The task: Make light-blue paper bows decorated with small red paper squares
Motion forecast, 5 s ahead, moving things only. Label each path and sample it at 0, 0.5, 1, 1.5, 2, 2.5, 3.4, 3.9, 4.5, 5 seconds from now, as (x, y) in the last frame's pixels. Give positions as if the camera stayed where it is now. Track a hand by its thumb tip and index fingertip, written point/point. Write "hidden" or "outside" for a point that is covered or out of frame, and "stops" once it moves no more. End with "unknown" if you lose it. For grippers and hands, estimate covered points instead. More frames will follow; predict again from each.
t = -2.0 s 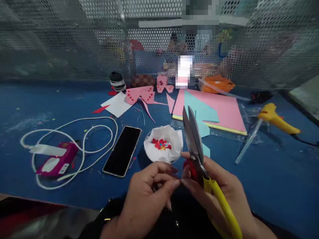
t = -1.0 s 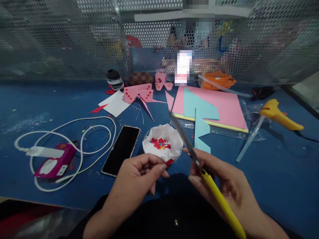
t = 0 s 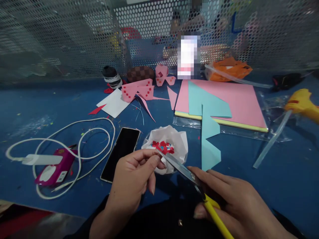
scissors with yellow and red handles: (198, 186) (199, 186) (201, 186) (203, 185) (203, 186) (199, 186) (199, 187) (202, 185) (206, 185) (200, 188)
left hand: (161, 154)/(160, 160) (161, 154)/(161, 159) (163, 153)/(162, 155) (161, 151)/(161, 156) (158, 148)/(160, 153) (161, 152)/(161, 157) (164, 152)/(162, 157) (162, 151)/(162, 158) (161, 150)/(160, 156) (162, 152)/(161, 154)
right hand: (192, 205)/(185, 170) (192, 203)/(186, 171) (194, 201)/(187, 171) (191, 213)/(190, 168) (195, 226)/(191, 168) (197, 201)/(188, 171) (198, 201)/(189, 170) (199, 199)/(190, 171) (197, 210)/(192, 169) (193, 222)/(188, 172)

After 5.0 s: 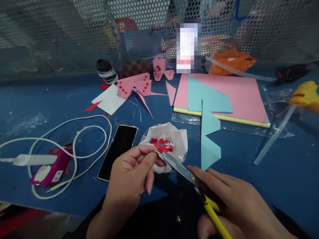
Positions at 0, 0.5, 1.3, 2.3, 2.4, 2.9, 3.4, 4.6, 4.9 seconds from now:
left hand: (159, 151)/(159, 153) (160, 152)/(160, 156) (159, 150)/(160, 156) (158, 150)/(159, 155) (159, 151)/(159, 156) (159, 151)/(160, 157) (159, 151)/(160, 157) (161, 153)/(160, 159) (159, 153)/(160, 162)
right hand: (192, 220)/(187, 170) (196, 202)/(188, 171) (197, 201)/(189, 170) (191, 221)/(188, 172) (192, 215)/(187, 171) (197, 200)/(188, 172) (190, 213)/(190, 170) (193, 214)/(185, 184) (198, 202)/(189, 172)

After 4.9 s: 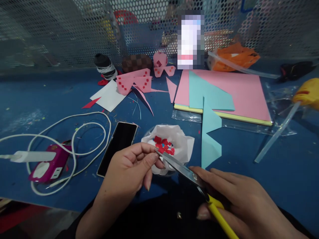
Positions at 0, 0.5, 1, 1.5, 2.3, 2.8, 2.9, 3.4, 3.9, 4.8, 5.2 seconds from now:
scissors with yellow and red handles: (201, 186) (202, 186) (213, 181) (238, 185) (261, 182) (233, 100) (232, 101) (233, 102) (249, 107) stops
bowl lined with white paper holding red squares: (167, 148) (167, 148) (167, 148) (167, 148) (156, 126) (157, 126) (156, 125) (156, 123) stops
folded light-blue paper bow piece: (209, 133) (209, 133) (209, 133) (209, 133) (209, 133) (209, 133) (209, 133) (209, 133) (207, 136) (216, 191) (216, 182)
left hand: (159, 150)/(160, 159) (160, 151)/(161, 156) (154, 145)/(162, 151) (165, 179)/(160, 163) (171, 144)/(175, 141) (163, 144)/(164, 136) (167, 145)/(166, 136) (170, 147)/(166, 134) (190, 172)/(198, 169) (188, 198)/(196, 187) (205, 214)/(211, 205)
right hand: (199, 199)/(190, 170) (199, 201)/(189, 170) (208, 199)/(198, 167) (217, 200)/(216, 161) (258, 190)/(233, 153) (231, 103)/(235, 96) (231, 105)/(235, 97) (231, 108)/(237, 98) (215, 117)/(217, 110) (231, 221)/(229, 222) (242, 221)/(226, 205)

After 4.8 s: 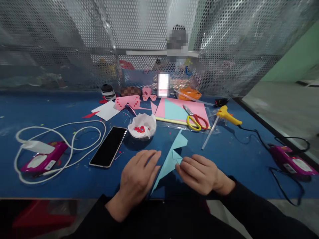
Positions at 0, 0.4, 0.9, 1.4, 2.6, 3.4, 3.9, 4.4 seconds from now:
folded light-blue paper bow piece: (172, 155) (176, 157) (173, 155) (172, 155) (170, 150) stops
left hand: (157, 163)/(161, 153) (168, 175)/(173, 172) (171, 175)/(175, 172) (171, 171)/(174, 171) (171, 166)/(169, 171) (170, 165)/(169, 169) (170, 164)/(168, 170) (171, 168)/(174, 165)
right hand: (179, 170)/(179, 172) (187, 173)/(182, 172) (184, 169)/(180, 170) (181, 167)/(179, 170) (178, 165)/(180, 171) (178, 165)/(182, 170) stops

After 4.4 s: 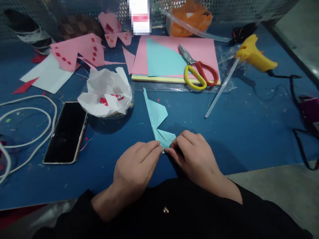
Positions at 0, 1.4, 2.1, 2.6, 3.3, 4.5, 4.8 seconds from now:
left hand: (158, 153)/(163, 148) (163, 173)/(164, 153) (161, 172)/(163, 153) (162, 172)/(164, 154) (160, 170)/(162, 156) (158, 168)/(156, 151) (162, 179)/(165, 173)
right hand: (165, 147)/(173, 150) (174, 175)/(169, 156) (171, 177)/(165, 158) (169, 180)/(165, 158) (165, 187)/(158, 151) (168, 192)/(159, 158) (166, 192)/(159, 168)

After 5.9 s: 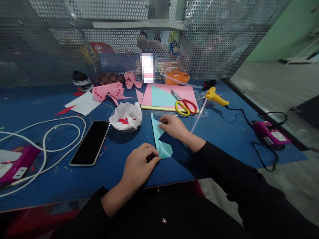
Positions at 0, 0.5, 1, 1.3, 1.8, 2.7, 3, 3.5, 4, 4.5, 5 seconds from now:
folded light-blue paper bow piece: (159, 138) (166, 123) (165, 135) (169, 137) (165, 140) (165, 137) stops
left hand: (158, 156)/(159, 159) (150, 146)/(144, 135) (165, 136)/(161, 136) (167, 134)/(164, 138) (159, 140)/(162, 136) (164, 151)/(165, 153) (164, 150)/(165, 152) (164, 149)/(164, 152) (164, 150)/(167, 147) (165, 160)/(170, 151) (166, 164)/(169, 152)
right hand: (157, 122)/(159, 122) (177, 124)/(184, 128) (173, 138)/(179, 145) (173, 160)/(176, 161) (171, 153)/(166, 152) (173, 147)/(175, 152) (172, 147)/(175, 150) (172, 146)/(176, 149) (173, 146)/(175, 149) (179, 152)/(173, 143) (176, 166)/(171, 151)

